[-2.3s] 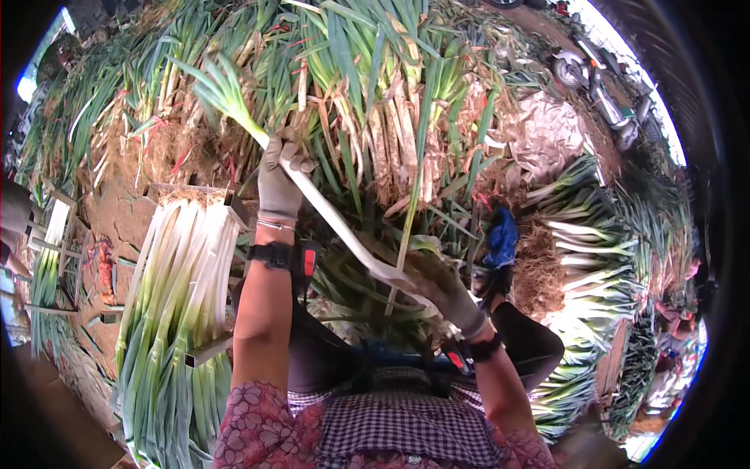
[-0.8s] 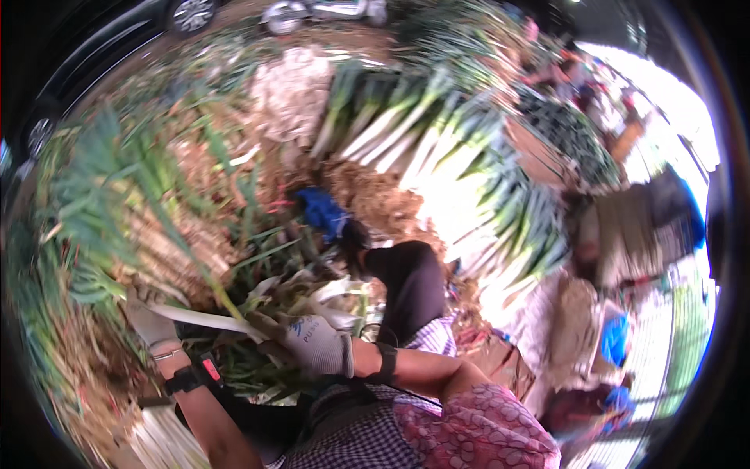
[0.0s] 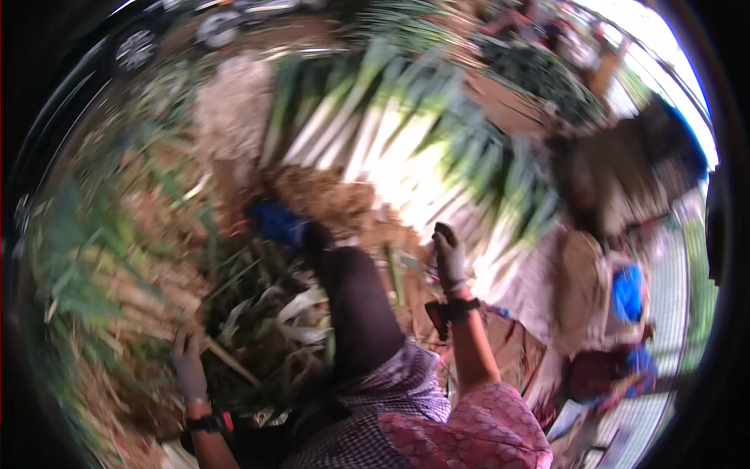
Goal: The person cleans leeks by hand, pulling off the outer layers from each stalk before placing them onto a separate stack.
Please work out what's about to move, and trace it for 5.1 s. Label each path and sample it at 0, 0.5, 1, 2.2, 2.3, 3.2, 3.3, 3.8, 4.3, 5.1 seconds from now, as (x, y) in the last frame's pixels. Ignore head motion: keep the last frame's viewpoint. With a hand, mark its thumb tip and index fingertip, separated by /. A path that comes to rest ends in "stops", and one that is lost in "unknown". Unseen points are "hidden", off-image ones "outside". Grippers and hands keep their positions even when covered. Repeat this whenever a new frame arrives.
leek with long fanned green leaves: hidden (145, 275) (135, 270) (140, 285) (145, 317) (156, 361) (152, 365) (154, 378) (161, 365) (154, 375)
left hand: (194, 334)/(193, 321) (192, 361)/(184, 350) (178, 375)/(169, 366) (171, 340)/(178, 331) (157, 335)/(168, 318) (152, 361)/(149, 353) (144, 367)/(144, 358) (134, 378)/(136, 366) (152, 360)/(151, 350) (138, 370)/(144, 356)
right hand: (437, 235)/(440, 223) (199, 301)/(192, 283) (180, 296)/(179, 263) (224, 348)/(217, 334) (249, 367)/(236, 351) (170, 374)/(164, 357) (172, 380)/(165, 360) (233, 390)/(214, 374) (167, 368)/(161, 349) (179, 381)/(161, 366)

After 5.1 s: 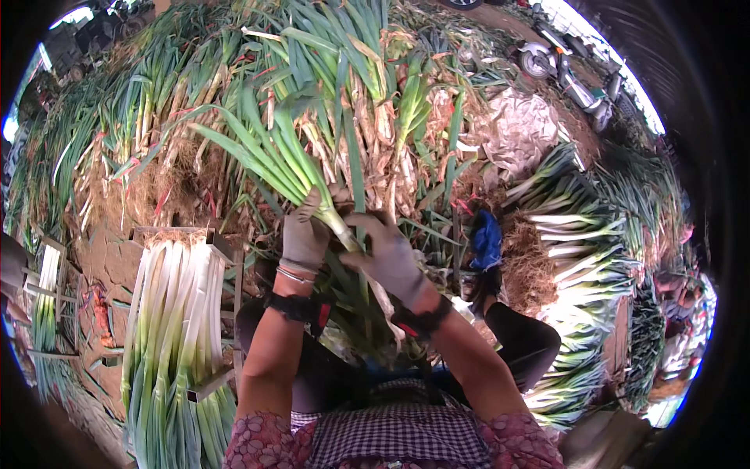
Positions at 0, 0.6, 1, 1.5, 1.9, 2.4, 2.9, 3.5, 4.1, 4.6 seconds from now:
leek with long fanned green leaves: (327, 213) (320, 222) (313, 216) (292, 207) (329, 206) (329, 224) (303, 222) (303, 219) (338, 230) (326, 226)
left hand: (312, 188)/(331, 186) (305, 190)/(321, 189) (300, 188)/(315, 186) (265, 178)/(285, 175) (316, 191)/(334, 185) (327, 204)/(346, 198) (302, 203)/(319, 193) (278, 196)/(302, 164) (347, 237)/(356, 216) (306, 215)/(342, 176)
right hand: (349, 249)/(356, 221) (339, 252)/(344, 244) (335, 246)/(340, 233) (419, 321)/(421, 314) (348, 231)/(358, 217) (352, 240)/(357, 239) (381, 260)/(383, 253) (352, 251)/(356, 242) (439, 151)/(415, 143) (423, 211)/(417, 219)

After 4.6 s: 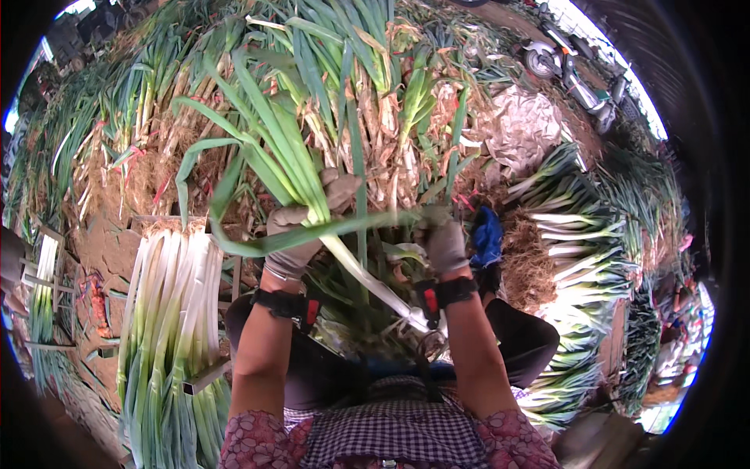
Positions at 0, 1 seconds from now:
leek with long fanned green leaves: (320, 219) (273, 196)
left hand: (299, 208)/(336, 169) (265, 169)/(284, 156)
right hand: (419, 204)/(412, 212) (361, 311)/(365, 299)

